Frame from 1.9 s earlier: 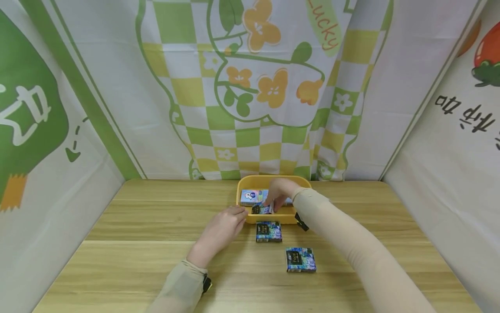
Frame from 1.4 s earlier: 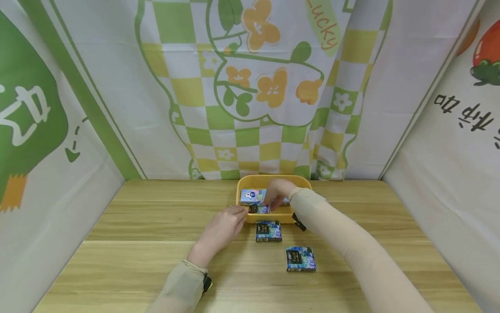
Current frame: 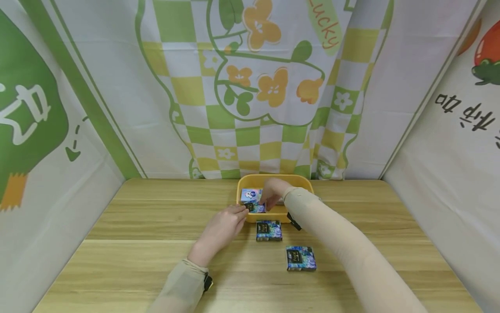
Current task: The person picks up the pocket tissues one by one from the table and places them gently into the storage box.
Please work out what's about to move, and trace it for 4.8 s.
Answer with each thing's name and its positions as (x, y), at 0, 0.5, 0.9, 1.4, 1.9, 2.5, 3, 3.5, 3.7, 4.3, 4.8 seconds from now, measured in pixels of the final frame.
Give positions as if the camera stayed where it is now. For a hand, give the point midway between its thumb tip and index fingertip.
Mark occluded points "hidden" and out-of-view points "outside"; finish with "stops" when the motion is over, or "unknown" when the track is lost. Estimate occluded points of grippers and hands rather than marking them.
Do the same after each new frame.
right hand: (254, 202) (255, 202) (256, 202) (258, 203) (258, 204) (256, 204) (256, 202) (259, 195) (261, 196) (266, 197) (272, 203)

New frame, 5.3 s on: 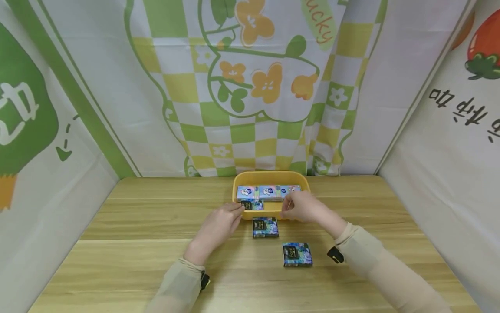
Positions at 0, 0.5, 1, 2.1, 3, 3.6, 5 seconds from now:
right hand: (275, 213) (284, 223) (290, 234) (294, 249) stops

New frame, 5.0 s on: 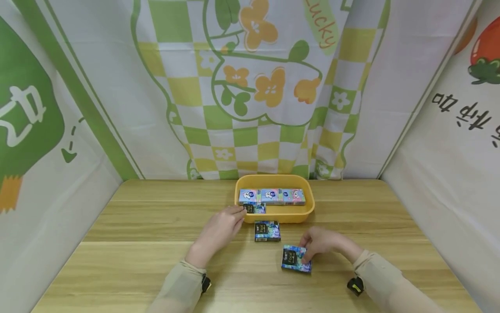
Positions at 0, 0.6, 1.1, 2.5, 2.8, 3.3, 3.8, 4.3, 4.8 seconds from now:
dark blue floral tissue pack: (297, 259) (296, 251) (296, 243) (292, 213) (291, 209) (289, 203) (284, 200) (281, 201) (280, 202)
right hand: (294, 254) (293, 246) (294, 236) (290, 205) (288, 201) (288, 198) (282, 195) (278, 196) (277, 197)

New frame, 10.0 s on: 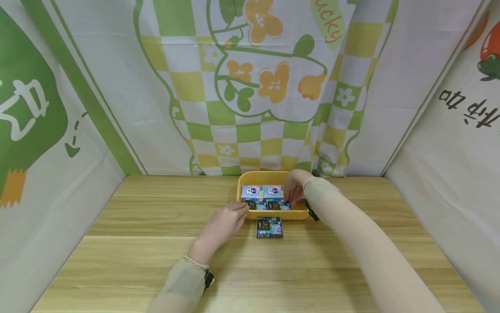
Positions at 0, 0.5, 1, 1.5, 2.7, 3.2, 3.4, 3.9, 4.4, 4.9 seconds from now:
right hand: (279, 199) (278, 195) (278, 189) (280, 194) (275, 212) (273, 222) (272, 225) (271, 228) (269, 229) (268, 233)

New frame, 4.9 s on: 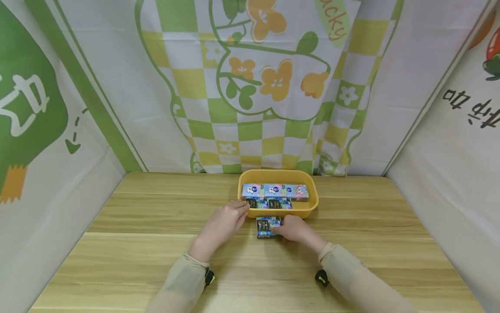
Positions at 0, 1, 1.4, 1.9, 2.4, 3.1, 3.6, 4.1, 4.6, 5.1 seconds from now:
dark blue floral tissue pack: (270, 227) (269, 228) (268, 228) (268, 227) (266, 225) (270, 225) (276, 220) (282, 211) (288, 204) (296, 195)
right hand: (269, 232) (271, 233) (270, 232) (267, 230) (265, 227) (270, 224) (276, 216) (283, 206) (288, 200) (295, 193)

